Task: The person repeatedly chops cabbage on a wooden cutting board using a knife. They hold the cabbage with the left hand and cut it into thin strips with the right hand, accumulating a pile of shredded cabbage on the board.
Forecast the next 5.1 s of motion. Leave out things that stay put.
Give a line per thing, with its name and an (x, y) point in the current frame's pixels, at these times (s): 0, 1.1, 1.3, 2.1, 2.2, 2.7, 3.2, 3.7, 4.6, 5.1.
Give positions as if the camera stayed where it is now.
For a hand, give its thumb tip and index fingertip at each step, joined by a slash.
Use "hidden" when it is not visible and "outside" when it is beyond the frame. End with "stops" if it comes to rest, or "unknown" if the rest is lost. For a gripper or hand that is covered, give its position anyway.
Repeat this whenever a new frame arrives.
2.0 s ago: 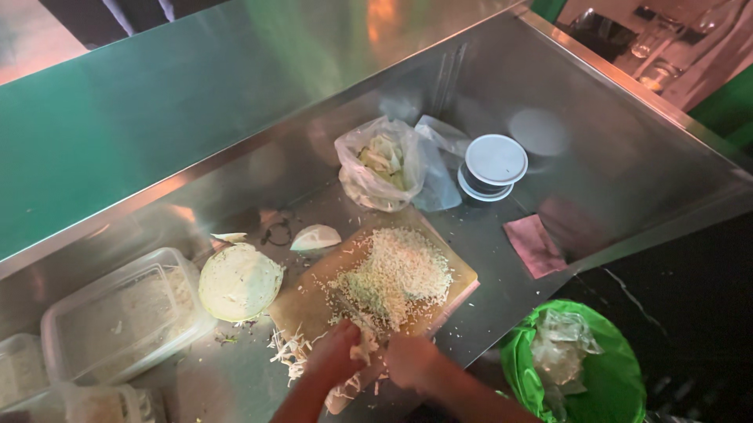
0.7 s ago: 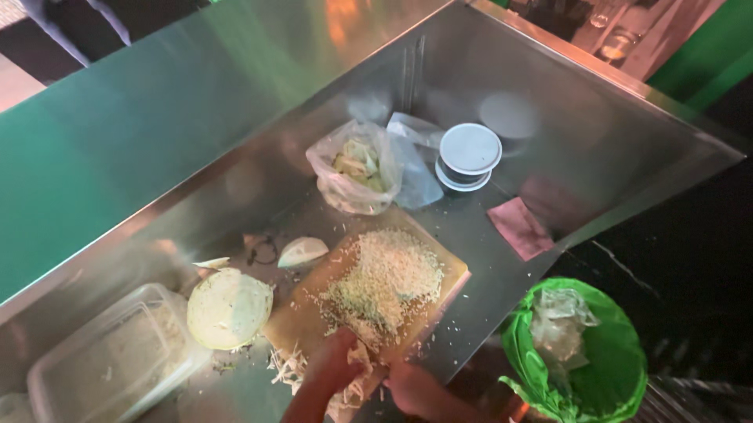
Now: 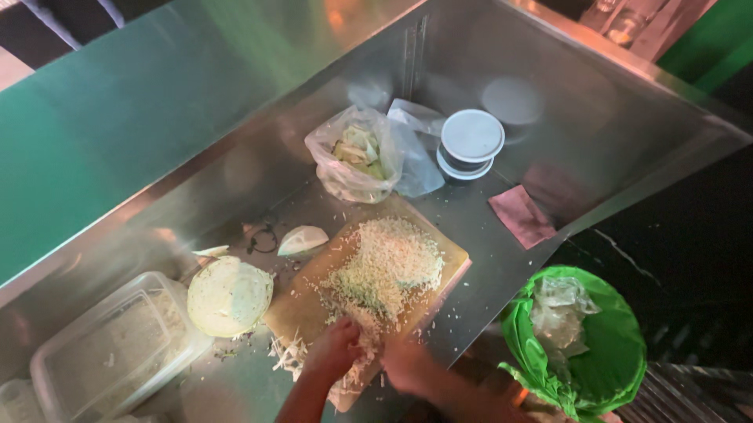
kitchen knife: (374, 335) (368, 341) (371, 353) (367, 344) (370, 352) (365, 342) (368, 347) (364, 340) (363, 349) (361, 354)
left hand: (363, 352)/(353, 346) (361, 353)/(352, 346) (362, 353)/(354, 345) (359, 356)/(355, 345) (359, 353)/(355, 341) (360, 353)/(356, 346) (360, 353)/(355, 344) (367, 368)/(354, 343) (356, 352)/(355, 350) (356, 351)/(353, 348)
right hand: (374, 360)/(378, 355) (364, 364)/(375, 347) (368, 367)/(385, 346) (378, 381)/(379, 373) (372, 379)/(372, 369) (369, 383)/(381, 373) (371, 379)/(386, 359) (369, 367)/(383, 361) (367, 373)/(382, 364) (366, 376)/(379, 365)

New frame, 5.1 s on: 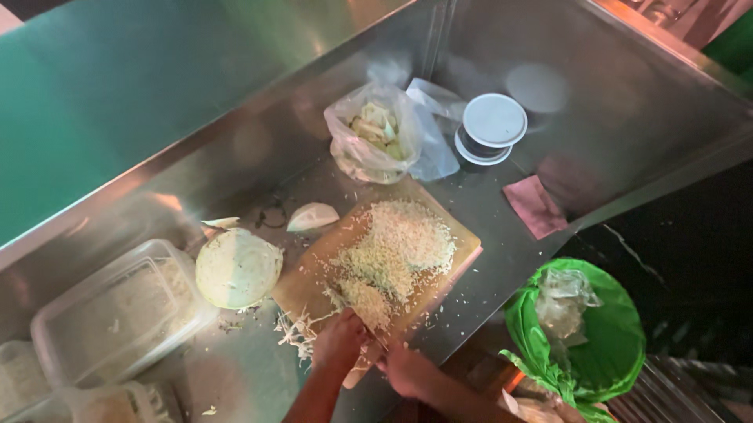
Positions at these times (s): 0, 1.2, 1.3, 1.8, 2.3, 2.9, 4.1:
left hand: (365, 331)/(361, 327) (387, 341)/(362, 326) (383, 338)/(362, 328) (365, 337)/(355, 327) (364, 335)/(356, 326) (359, 329)/(354, 323) (363, 336)/(355, 329)
right hand: (375, 355)/(387, 345) (400, 354)/(411, 341) (400, 357)/(412, 344) (380, 359)/(389, 356) (374, 361)/(391, 357) (367, 366)/(378, 354) (387, 360)/(398, 339)

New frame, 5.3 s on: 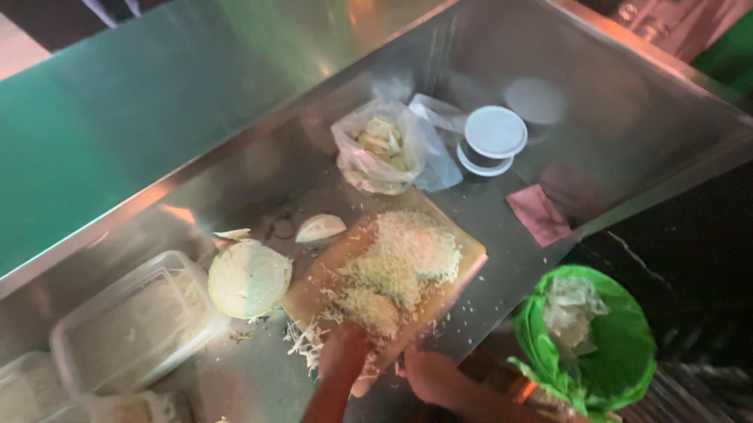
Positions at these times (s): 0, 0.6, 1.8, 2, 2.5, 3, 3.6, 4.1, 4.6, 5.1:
kitchen knife: (382, 347) (406, 294) (408, 304) (412, 308) (407, 311) (429, 328) (431, 323) (430, 316) (428, 313) (441, 321)
bunch of shredded cabbage strips: (361, 355) (355, 344) (339, 331) (339, 331) (339, 331) (329, 360) (338, 357) (345, 355) (355, 353) (361, 336)
left hand: (371, 343)/(364, 337) (371, 349)/(360, 341) (335, 281)/(336, 263) (346, 255)/(357, 236) (320, 339)/(319, 320) (325, 382)/(299, 323) (320, 368)/(314, 341) (326, 334)/(326, 312) (378, 345)/(339, 298) (382, 333)/(351, 308)
right hand: (390, 367)/(405, 347) (413, 313)/(427, 305) (412, 342)/(417, 320) (423, 346)/(431, 322) (426, 351)/(437, 334) (441, 373)/(455, 353) (448, 375)/(461, 357) (448, 365)/(456, 349) (446, 358)/(461, 356) (459, 366)/(475, 364)

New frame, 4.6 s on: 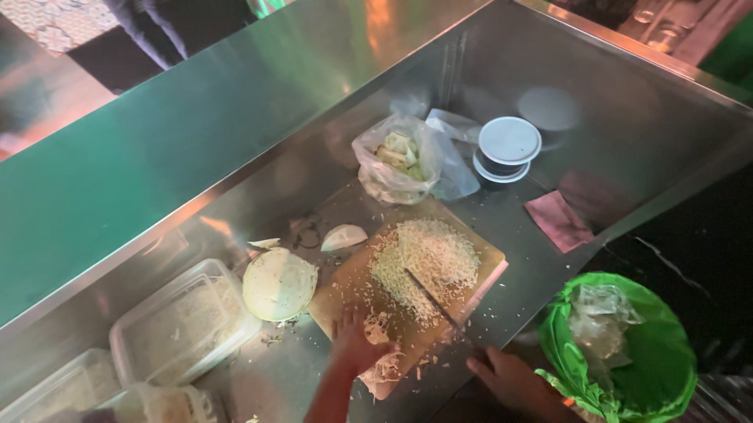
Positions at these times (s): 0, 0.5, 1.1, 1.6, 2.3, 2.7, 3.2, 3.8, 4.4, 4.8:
kitchen knife: (447, 316) (461, 325) (428, 319) (414, 327) (425, 302) (447, 293) (431, 311) (438, 312) (424, 317) (410, 332)
bunch of shredded cabbage strips: (376, 352) (382, 338) (388, 327) (387, 336) (382, 331) (386, 342) (383, 338) (384, 342) (385, 331) (388, 335)
left hand: (399, 347)/(361, 302) (404, 336)/(374, 312) (409, 346)/(376, 293) (396, 333)/(386, 329) (401, 331)/(381, 311) (403, 314)/(398, 308) (381, 314)/(380, 309) (385, 296)/(378, 296) (400, 331)/(384, 312) (391, 334)/(390, 334)
right hand: (466, 360)/(482, 360) (480, 370)/(497, 369) (451, 355)/(466, 352) (423, 363)/(425, 358) (443, 336)/(454, 334) (469, 343)/(475, 337) (452, 357)/(467, 356) (452, 354)/(467, 355) (436, 354)/(452, 351) (421, 361)/(424, 354)

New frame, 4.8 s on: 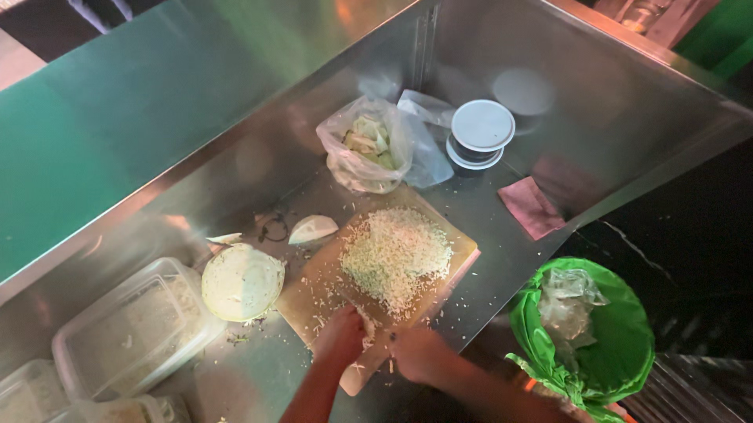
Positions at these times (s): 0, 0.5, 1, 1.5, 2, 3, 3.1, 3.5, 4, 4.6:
kitchen knife: (381, 328) (381, 339) (375, 329) (373, 331) (379, 344) (368, 341) (371, 343) (365, 337) (368, 351) (367, 346)
bunch of shredded cabbage strips: (360, 330) (361, 330) (359, 331) (360, 340) (358, 339) (354, 342) (354, 345) (350, 344) (351, 345) (350, 351)
right hand: (392, 357)/(396, 350) (381, 355)/(387, 351) (373, 358)/(381, 351) (372, 353)/(385, 343) (383, 361)/(389, 358) (373, 375)/(381, 366) (373, 373)/(382, 360) (378, 369)/(386, 362) (371, 369)/(374, 362) (369, 376)/(381, 363)

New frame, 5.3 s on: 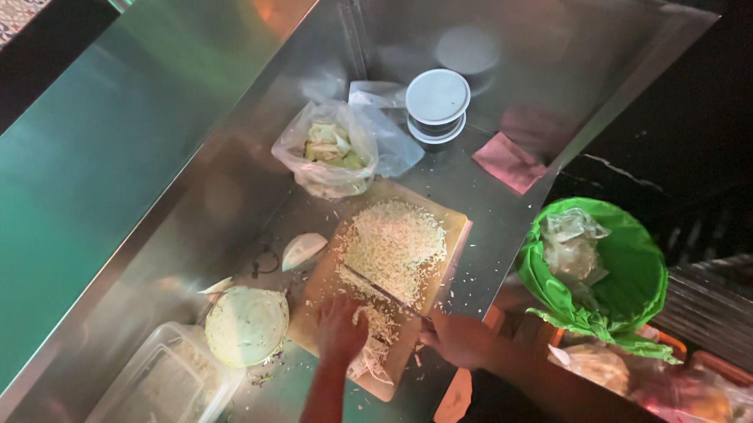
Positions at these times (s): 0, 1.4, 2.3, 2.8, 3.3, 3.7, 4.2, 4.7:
kitchen knife: (397, 302) (389, 349) (395, 351) (387, 352) (391, 357) (386, 356) (385, 356) (392, 333)
left hand: (365, 311)/(362, 301) (374, 341)/(370, 339) (376, 350)/(374, 345) (373, 346)/(376, 345) (375, 347)/(376, 349) (368, 355)/(369, 351) (370, 353)/(371, 350) (389, 352)/(336, 343)
right hand: (422, 341)/(435, 331) (404, 373)/(412, 357) (408, 374)/(413, 362) (410, 383)/(409, 363) (401, 380)/(409, 364) (408, 378)/(411, 371) (398, 377)/(405, 367) (417, 362)/(425, 342)

